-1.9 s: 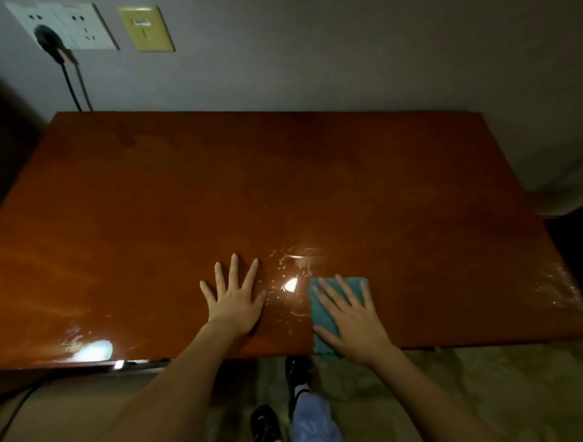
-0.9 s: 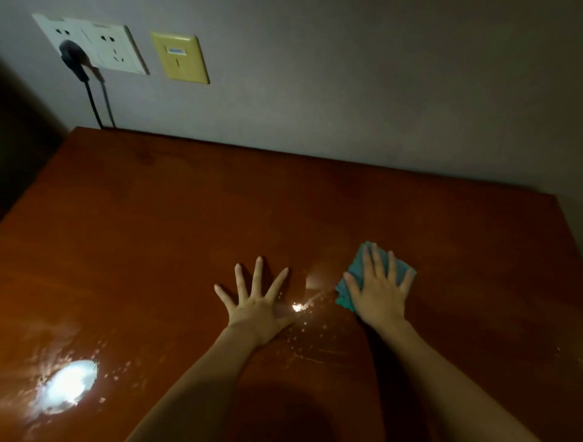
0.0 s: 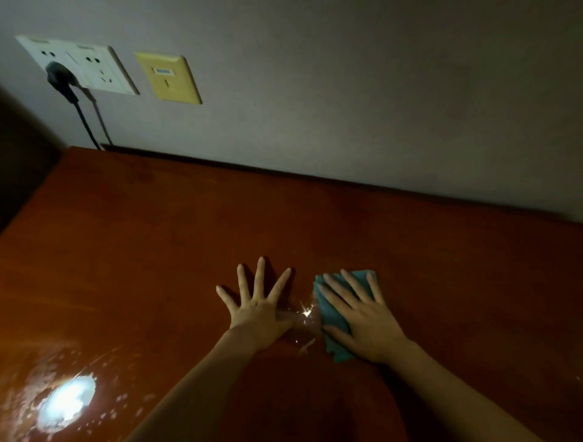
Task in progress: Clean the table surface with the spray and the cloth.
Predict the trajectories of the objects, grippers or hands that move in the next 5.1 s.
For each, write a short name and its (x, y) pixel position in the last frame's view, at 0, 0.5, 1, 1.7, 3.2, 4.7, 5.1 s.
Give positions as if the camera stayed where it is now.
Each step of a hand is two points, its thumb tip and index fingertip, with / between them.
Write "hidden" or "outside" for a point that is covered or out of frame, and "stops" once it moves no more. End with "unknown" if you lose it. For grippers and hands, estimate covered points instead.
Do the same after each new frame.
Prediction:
teal cleaning cloth: (346, 310) (350, 234) (390, 210) (406, 212) (394, 273) outside outside
left hand: (305, 318)/(289, 266) (313, 277)/(294, 232) (318, 259)/(295, 214) (320, 253)/(297, 208) (352, 291)/(335, 246) outside outside
right hand: (322, 320)/(323, 282) (321, 231)/(332, 202) (363, 201)/(381, 181) (379, 202)/(395, 181) (364, 265)/(380, 235) outside outside/(469, 406)

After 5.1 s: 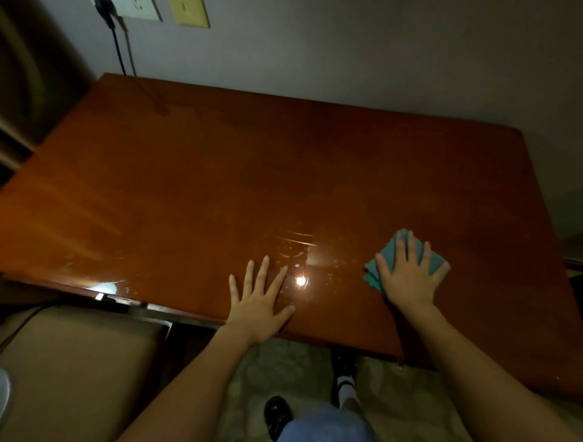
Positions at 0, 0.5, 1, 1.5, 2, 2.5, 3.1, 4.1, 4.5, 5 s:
teal cleaning cloth: (405, 263) (414, 316) (394, 270) (421, 209) (471, 207) (437, 208) (420, 166) (488, 147) (450, 140) (482, 143)
left hand: (305, 305)/(286, 261) (311, 282)/(292, 247) (353, 254)/(336, 221) (365, 234)/(349, 204) (369, 213)/(355, 182) (384, 184)/(368, 158) (392, 175)/(378, 148) (429, 162)/(418, 133) (434, 164)/(423, 136) (431, 172)/(421, 144)
right hand: (379, 251)/(400, 229) (384, 315)/(387, 281) (366, 269)/(369, 243) (396, 201)/(411, 179) (444, 204)/(449, 182) (419, 215)/(411, 193) (398, 166)/(396, 148) (467, 144)/(469, 130) (429, 136)/(434, 118) (461, 133)/(475, 120)

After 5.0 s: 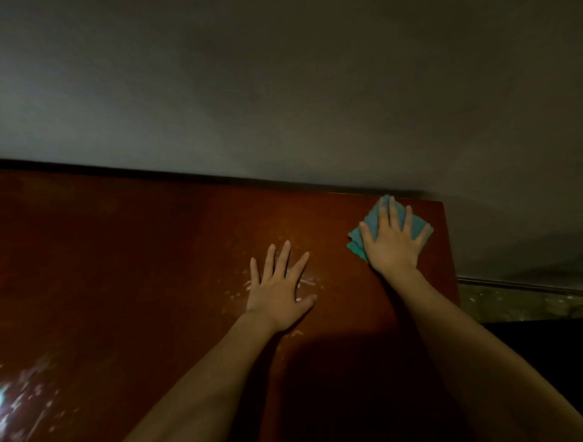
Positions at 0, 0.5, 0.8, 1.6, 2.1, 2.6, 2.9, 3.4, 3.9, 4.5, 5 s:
teal cleaning cloth: (389, 232) (396, 340) (353, 303) (337, 411) outside outside outside outside (430, 406) (408, 329) (433, 251)
left hand: (318, 290)/(307, 245) (296, 338)/(283, 288) (275, 369)/(263, 318) outside/(211, 435) outside outside outside/(316, 430) (379, 425)/(362, 362) (373, 377)/(354, 319) (361, 320)/(342, 276) (367, 280)/(346, 239)
right hand: (361, 221)/(382, 197) (362, 342)/(366, 301) (322, 294)/(341, 261) (301, 399)/(329, 358) outside outside outside/(433, 420) outside/(427, 433) (404, 414)/(395, 366) (382, 334)/(377, 300) (406, 249)/(415, 215)

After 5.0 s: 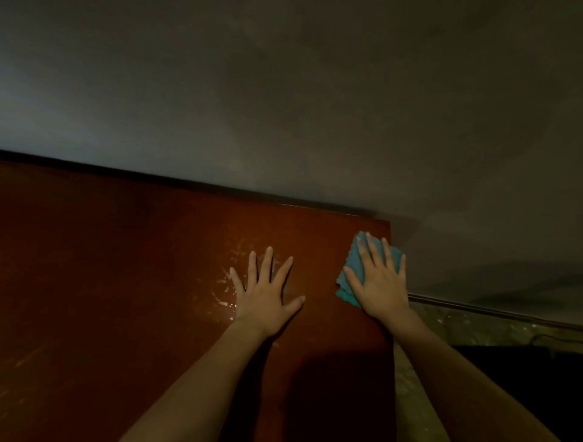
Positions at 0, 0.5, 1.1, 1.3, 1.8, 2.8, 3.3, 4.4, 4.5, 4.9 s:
teal cleaning cloth: (372, 268) (343, 240) (375, 245) (342, 236) (229, 221) outside outside outside outside outside
left hand: (305, 291)/(290, 251) (305, 288)/(293, 245) (289, 278)/(284, 238) (265, 272)/(260, 234) (163, 250)/(159, 215) outside outside outside outside outside
right hand: (345, 264)/(360, 232) (314, 234)/(329, 206) (351, 235)/(372, 213) (315, 227)/(335, 203) (201, 216)/(223, 189) outside outside outside outside outside

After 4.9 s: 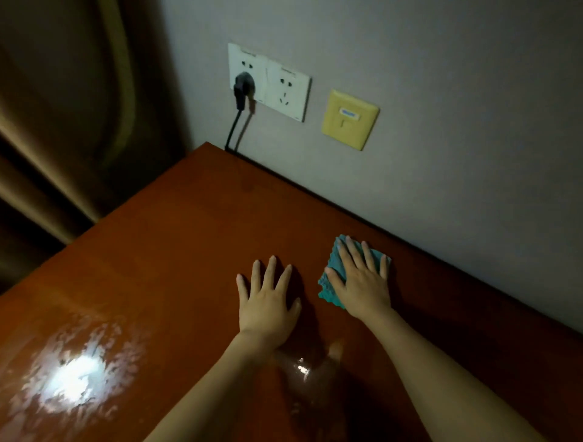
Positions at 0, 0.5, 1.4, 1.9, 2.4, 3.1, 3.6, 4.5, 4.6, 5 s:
teal cleaning cloth: (354, 272) (486, 341) outside outside outside (328, 273) (220, 211) (157, 217) (168, 225) (243, 261)
left hand: (300, 290)/(289, 254) (424, 359)/(411, 315) outside outside (517, 422)/(493, 369) (260, 291)/(245, 256) (148, 248)/(132, 220) (117, 260)/(91, 234) (125, 266)/(100, 239) (203, 298)/(183, 265)
right hand: (331, 268)/(341, 236) (467, 334)/(465, 293) outside outside (562, 416)/(576, 379) (300, 267)/(314, 236) (189, 208)/(205, 182) (123, 221)/(133, 191) (134, 229)/(145, 198) (213, 263)/(224, 229)

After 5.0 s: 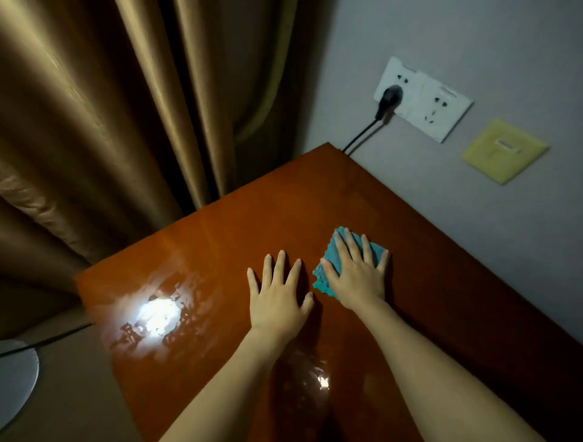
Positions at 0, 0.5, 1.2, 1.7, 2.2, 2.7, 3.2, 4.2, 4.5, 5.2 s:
teal cleaning cloth: (351, 262) (526, 425) outside outside outside outside (447, 379) (252, 197) (236, 208) (374, 353)
left hand: (313, 284)/(299, 249) outside/(459, 382) outside outside outside outside (388, 400)/(373, 344) (213, 236)/(201, 206) (203, 244)/(187, 214) (337, 381)/(319, 330)
right hand: (324, 256)/(338, 227) (493, 406)/(506, 362) outside outside outside outside (412, 361)/(433, 324) (225, 191)/(238, 168) (207, 204)/(218, 179) (342, 346)/(354, 304)

